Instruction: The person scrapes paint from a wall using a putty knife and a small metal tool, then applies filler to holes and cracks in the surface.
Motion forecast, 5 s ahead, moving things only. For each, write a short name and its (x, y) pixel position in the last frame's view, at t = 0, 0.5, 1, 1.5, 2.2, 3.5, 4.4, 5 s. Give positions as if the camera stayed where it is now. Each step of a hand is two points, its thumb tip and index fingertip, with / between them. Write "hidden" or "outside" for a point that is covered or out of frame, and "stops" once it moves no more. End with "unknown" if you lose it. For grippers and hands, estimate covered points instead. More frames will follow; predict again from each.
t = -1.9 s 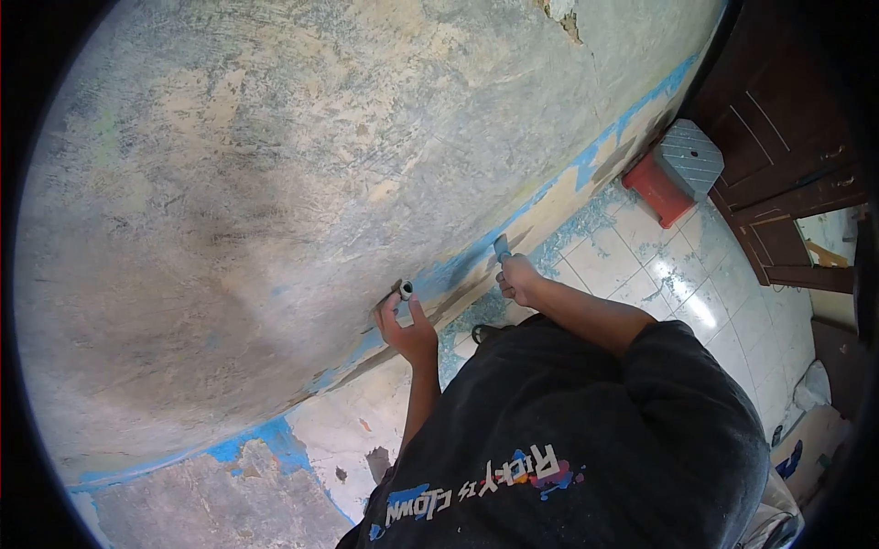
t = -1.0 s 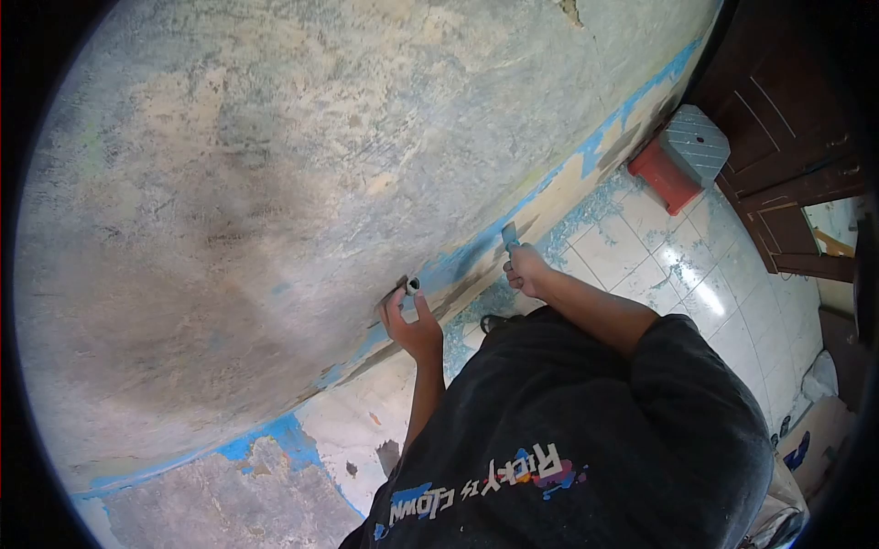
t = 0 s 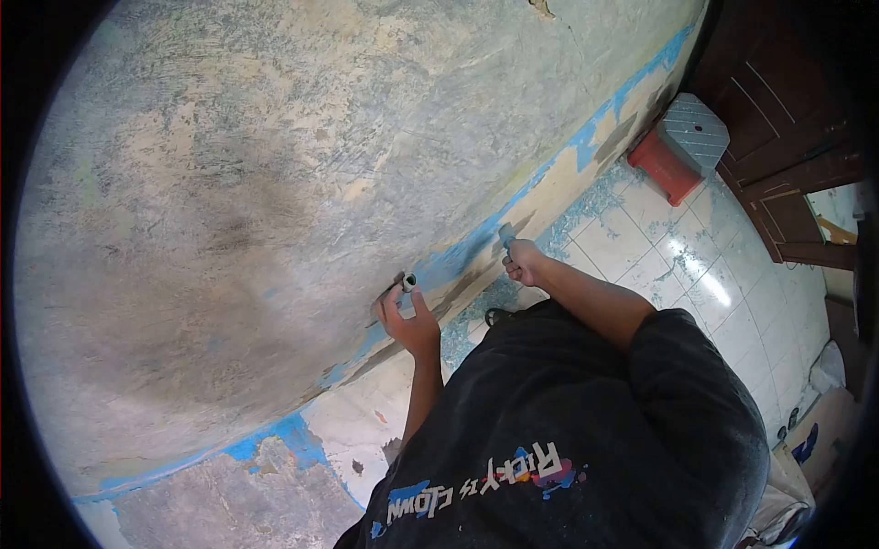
putty knife with teal handle: (510, 247) (512, 247) (578, 235) (544, 244) (242, 343) (253, 296) (239, 311) (290, 302)
rolled brown sandpaper: (408, 285) (408, 288) (400, 305) (360, 357) (153, 426) (107, 377) (110, 369) (176, 405)
left hand: (416, 291)/(402, 286) (414, 294)/(401, 290) (405, 309)/(391, 306) (371, 363)/(354, 365) (164, 421)/(151, 437) (118, 372)/(104, 385) (119, 367)/(112, 379) (178, 393)/(167, 415)
right hand: (506, 243)/(505, 247) (509, 244)/(509, 254) (577, 233)/(574, 242) (540, 261)/(553, 248) (275, 358)/(246, 342) (284, 313)/(255, 296) (266, 317)/(226, 309) (325, 318)/(293, 302)

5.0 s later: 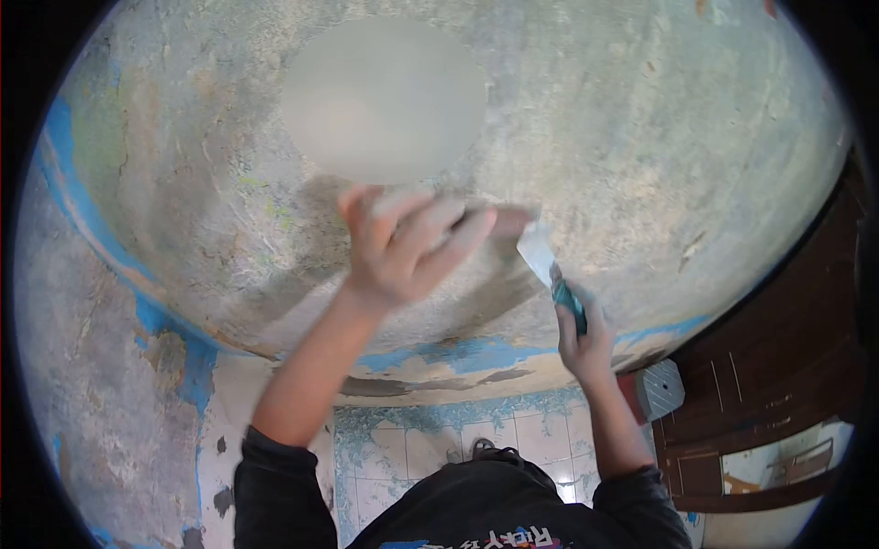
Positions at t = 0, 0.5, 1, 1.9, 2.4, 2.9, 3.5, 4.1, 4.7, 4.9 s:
putty knife with teal handle: (555, 279) (496, 305) (434, 273) (388, 280) (388, 294) (367, 303) (361, 301) (360, 299) (365, 305) (381, 325)
rolled brown sandpaper: (481, 220) (374, 282) (312, 274) (284, 268) (275, 272) (271, 281) (279, 279) (278, 278) (280, 279) (277, 258)
left hand: (462, 215)/(483, 212) (367, 292)/(367, 278) (308, 273)/(297, 265) (283, 272)/(275, 266) (276, 278)/(267, 270) (273, 285)/(264, 276) (281, 284)/(273, 275) (281, 283)/(272, 275) (281, 284)/(272, 278) (277, 263)/(270, 259)
right hand: (562, 304)/(571, 281) (508, 313)/(497, 310) (451, 282)/(433, 282) (400, 296)/(385, 281) (398, 310)/(384, 298) (378, 315)/(364, 310) (373, 313)/(360, 305) (369, 313)/(357, 307) (375, 319)/(362, 305) (391, 337)/(380, 332)

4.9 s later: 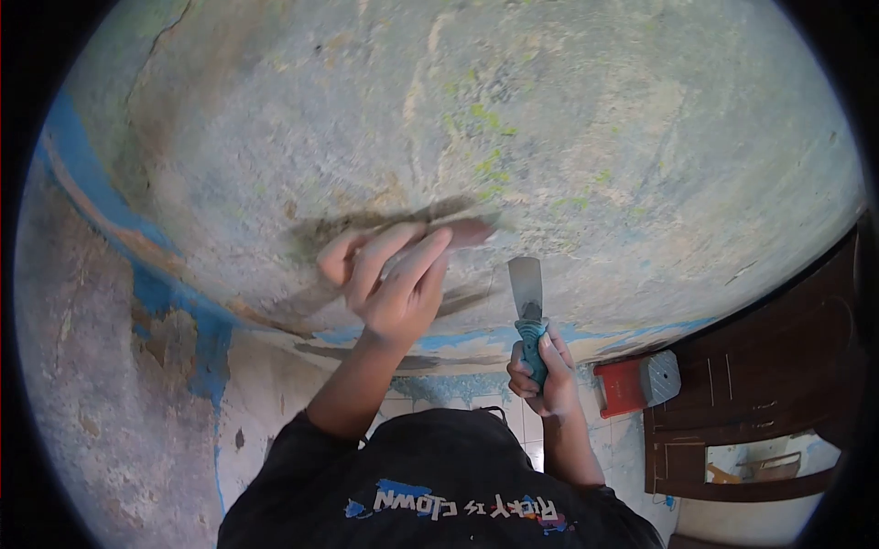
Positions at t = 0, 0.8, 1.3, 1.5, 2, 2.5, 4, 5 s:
putty knife with teal handle: (530, 321) (521, 339) (521, 338) (528, 330) (503, 309) (492, 305) (457, 295) (460, 299)
rolled brown sandpaper: (442, 236) (471, 225) (464, 220) (450, 247) (379, 275) (385, 278) (357, 281) (354, 280)
left hand: (431, 241)/(440, 237) (467, 244)/(479, 234) (457, 236)/(470, 226) (443, 258)/(455, 251) (378, 282)/(379, 272) (384, 286)/(383, 273) (363, 284)/(355, 276) (360, 285)/(353, 275)
right hand: (544, 336)/(528, 329) (534, 355)/(522, 352) (532, 353)/(521, 348) (539, 346)/(526, 341) (517, 324)/(504, 325) (506, 317)/(493, 320) (473, 308)/(460, 313) (476, 312)/(459, 311)

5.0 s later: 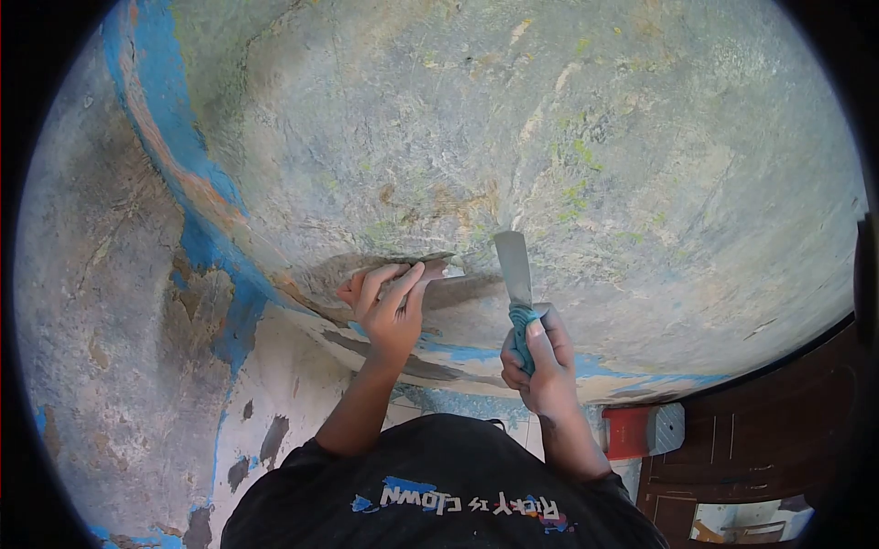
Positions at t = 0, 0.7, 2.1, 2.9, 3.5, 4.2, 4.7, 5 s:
putty knife with teal handle: (521, 306) (509, 297) (557, 357) (567, 355) (567, 355) (543, 361) (493, 306) (476, 308)
rolled brown sandpaper: (420, 273) (420, 274) (480, 233) (495, 247) (505, 265) (432, 323) (354, 283) (320, 273)
left hand: (423, 280)/(421, 268) (422, 283)/(424, 270) (476, 246)/(486, 239) (487, 252)/(495, 244) (497, 272)/(505, 265) (432, 331)/(425, 324) (355, 295)/(343, 282) (316, 270)/(309, 263)
right hand: (533, 320)/(517, 317) (522, 312)/(508, 313) (562, 365)/(555, 372) (572, 364)/(563, 366) (570, 365)/(563, 366) (549, 371)/(542, 373) (507, 321)/(487, 317) (490, 324)/(465, 313)

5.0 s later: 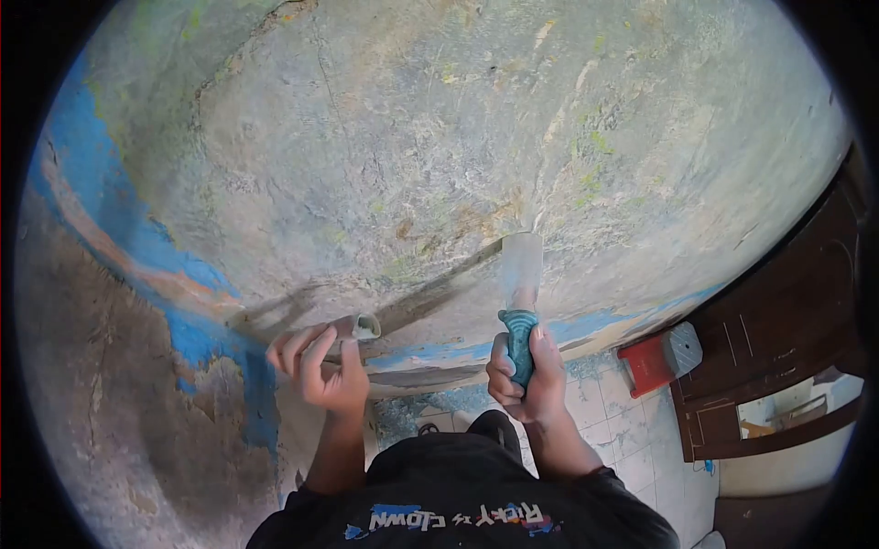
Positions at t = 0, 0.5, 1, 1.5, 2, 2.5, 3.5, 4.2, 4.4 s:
putty knife with teal handle: (518, 312) (454, 329) (420, 299) (419, 291) (416, 229) (348, 128) (396, 98) outside outside
rolled brown sandpaper: (346, 331) (309, 308) (299, 303) (298, 306) (276, 306) (182, 223) (217, 182) (220, 182) (224, 190)
left hand: (340, 330)/(332, 326) (313, 311)/(300, 311) (300, 303)/(286, 305) (304, 305)/(290, 307) (282, 303)/(265, 304) (195, 226)/(164, 229) (224, 189)/(195, 189) (223, 195)/(200, 190) (225, 201)/(205, 195)
right hand: (537, 322)/(509, 320) (473, 342)/(449, 340) (442, 318)/(413, 309) (435, 309)/(412, 305) (438, 267)/(421, 220) (382, 171)/(374, 115) (424, 133)/(417, 96) outside outside

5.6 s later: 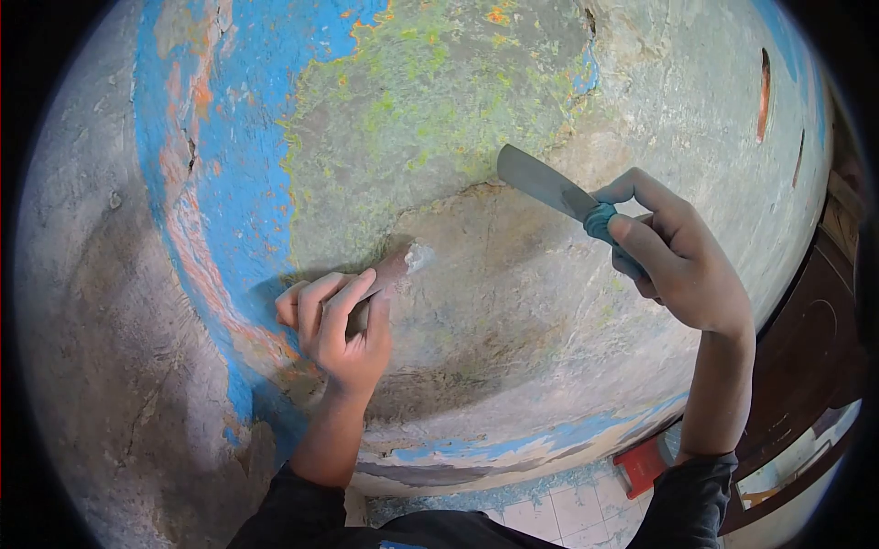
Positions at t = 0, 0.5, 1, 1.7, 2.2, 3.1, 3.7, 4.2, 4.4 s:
putty knife with teal handle: (591, 214) (595, 217) (572, 189) (539, 72) (467, 29) (458, 19) (453, 15) (514, 368) (506, 464)
rolled brown sandpaper: (383, 277) (384, 280) (368, 273) (281, 125) (250, 56) (259, 44) (265, 45) (331, 335) (411, 428)
left hand: (374, 288)/(369, 277) (374, 288)/(371, 279) (365, 280)/(359, 273) (287, 150)/(267, 128) (257, 72)/(238, 51) (266, 64)/(251, 45) (264, 65)/(251, 48) (342, 340)/(323, 336) (414, 439)/(399, 433)
right hand: (614, 222)/(604, 226) (614, 224)/(602, 229) (597, 227)/(587, 194) (566, 122)/(553, 82) (507, 66)/(491, 35) (506, 55)/(489, 24) (488, 56)/(477, 26) (525, 391)/(523, 368) (512, 468)/(512, 469)

